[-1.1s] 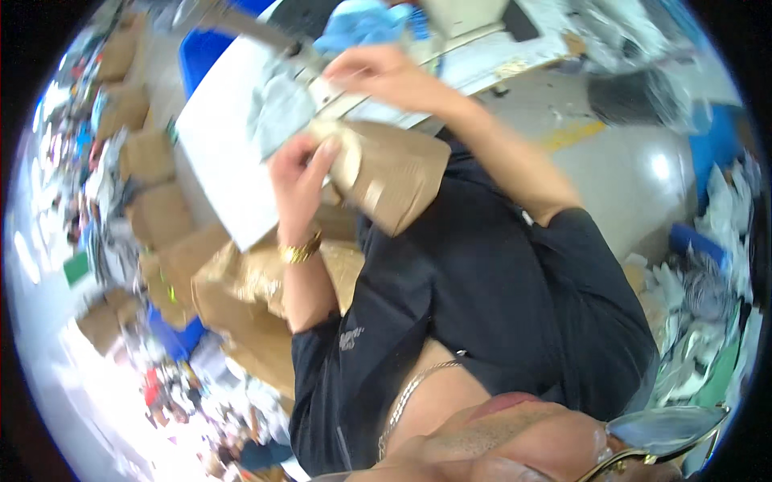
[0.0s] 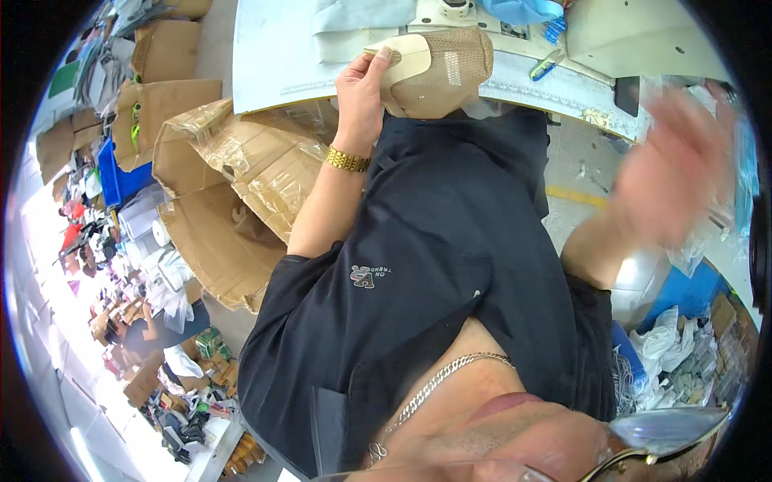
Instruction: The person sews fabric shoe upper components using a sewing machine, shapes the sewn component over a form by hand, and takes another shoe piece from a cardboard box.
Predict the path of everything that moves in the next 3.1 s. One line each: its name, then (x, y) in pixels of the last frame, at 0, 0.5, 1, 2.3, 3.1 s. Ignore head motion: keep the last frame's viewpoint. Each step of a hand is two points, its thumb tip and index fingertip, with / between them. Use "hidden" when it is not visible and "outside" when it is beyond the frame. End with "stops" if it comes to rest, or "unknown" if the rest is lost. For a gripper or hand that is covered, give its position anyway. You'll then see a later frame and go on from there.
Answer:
tan mesh shoe upper with cream patch: (432, 72) (447, 101) (448, 103) (453, 111) (378, 68)
left hand: (383, 50)/(395, 51) (437, 78)/(444, 74) (447, 86)/(447, 81) (441, 77)/(452, 92) (357, 14)/(355, 40)
right hand: (667, 110)/(654, 47) (480, 83)/(473, 78) (483, 93)/(472, 91) (464, 103)/(459, 100) (597, 80)/(625, 89)

